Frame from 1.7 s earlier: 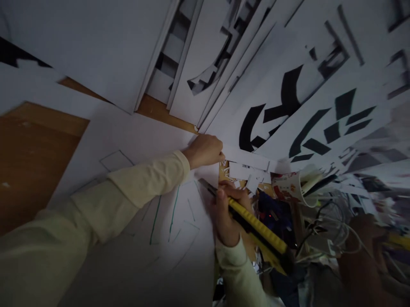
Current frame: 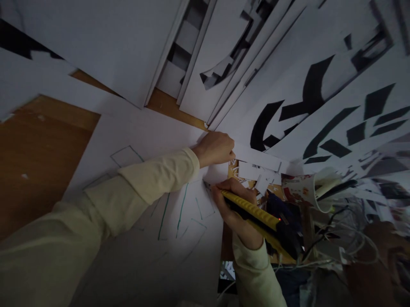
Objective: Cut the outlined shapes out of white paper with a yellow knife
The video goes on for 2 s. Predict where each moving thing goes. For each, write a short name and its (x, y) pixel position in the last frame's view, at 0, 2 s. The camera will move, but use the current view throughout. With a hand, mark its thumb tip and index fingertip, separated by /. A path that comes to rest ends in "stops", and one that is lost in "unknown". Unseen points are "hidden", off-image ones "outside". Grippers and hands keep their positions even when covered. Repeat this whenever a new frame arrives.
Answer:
yellow and black utility knife: (258, 219) (273, 230)
right hand: (213, 189)/(216, 195) (226, 201)/(228, 215)

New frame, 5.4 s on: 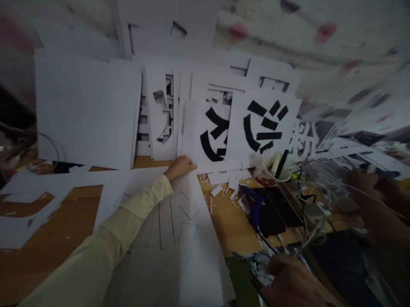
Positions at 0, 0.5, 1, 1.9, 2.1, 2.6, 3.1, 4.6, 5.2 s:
yellow and black utility knife: hidden hidden outside (179, 208) (178, 210) (176, 210) (175, 210) (173, 213) (175, 215)
white paper sheet with outlined shapes: (160, 232) (164, 214) (163, 210) (175, 229) stops
left hand: (194, 165)/(188, 170) (158, 130)/(154, 138) (118, 156)/(118, 166) (163, 166)/(158, 172) (171, 169)/(163, 174) (169, 167)/(162, 174) (164, 167)/(162, 173) stops

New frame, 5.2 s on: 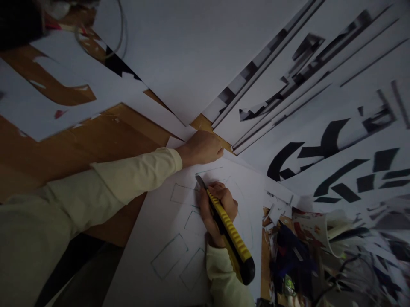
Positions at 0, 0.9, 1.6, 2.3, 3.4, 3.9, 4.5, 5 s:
yellow and black utility knife: (229, 230) (233, 244) (234, 246) (232, 223) (232, 225) (230, 223) (235, 227) (233, 224)
right hand: (202, 190)/(207, 197) (202, 201)/(210, 211) (205, 204)/(211, 212) (204, 186)/(209, 190) (204, 185)/(210, 192) (202, 186)/(208, 192) (207, 188)/(213, 195) (203, 188)/(209, 194)

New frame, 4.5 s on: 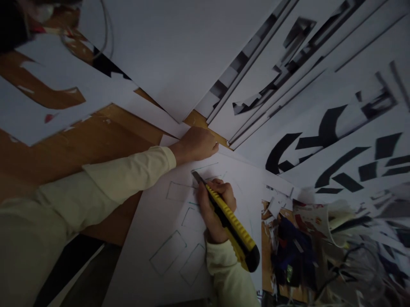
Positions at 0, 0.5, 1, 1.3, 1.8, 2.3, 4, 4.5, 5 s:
yellow and black utility knife: (231, 222) (229, 219) (221, 218) (227, 212) (232, 215) (236, 219) hidden hidden (226, 220)
right hand: (202, 185)/(208, 191) (199, 184)/(205, 190) (195, 182)/(201, 187) (196, 180)/(204, 187) (200, 181)/(207, 191) (201, 186)/(208, 195) unknown

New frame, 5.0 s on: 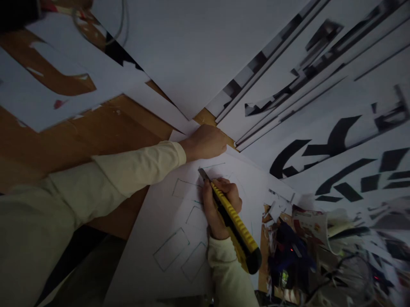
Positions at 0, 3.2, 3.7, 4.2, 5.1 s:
yellow and black utility knife: (232, 222) hidden hidden (231, 220) (250, 226)

